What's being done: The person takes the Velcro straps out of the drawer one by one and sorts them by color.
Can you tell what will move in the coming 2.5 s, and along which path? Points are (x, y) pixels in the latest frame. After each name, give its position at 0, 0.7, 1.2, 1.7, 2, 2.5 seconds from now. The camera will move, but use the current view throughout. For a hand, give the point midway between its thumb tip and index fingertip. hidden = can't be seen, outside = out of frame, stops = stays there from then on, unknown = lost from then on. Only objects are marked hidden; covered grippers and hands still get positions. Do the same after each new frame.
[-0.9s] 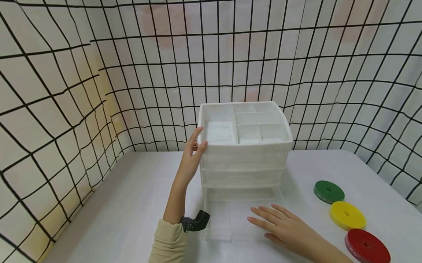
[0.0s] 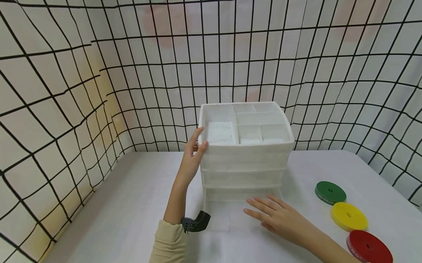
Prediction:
clear plastic drawer: (246, 211) (244, 203) (244, 198) (243, 195) stops
right hand: (254, 217) (251, 207) (252, 200) (252, 195) (252, 194) (251, 191)

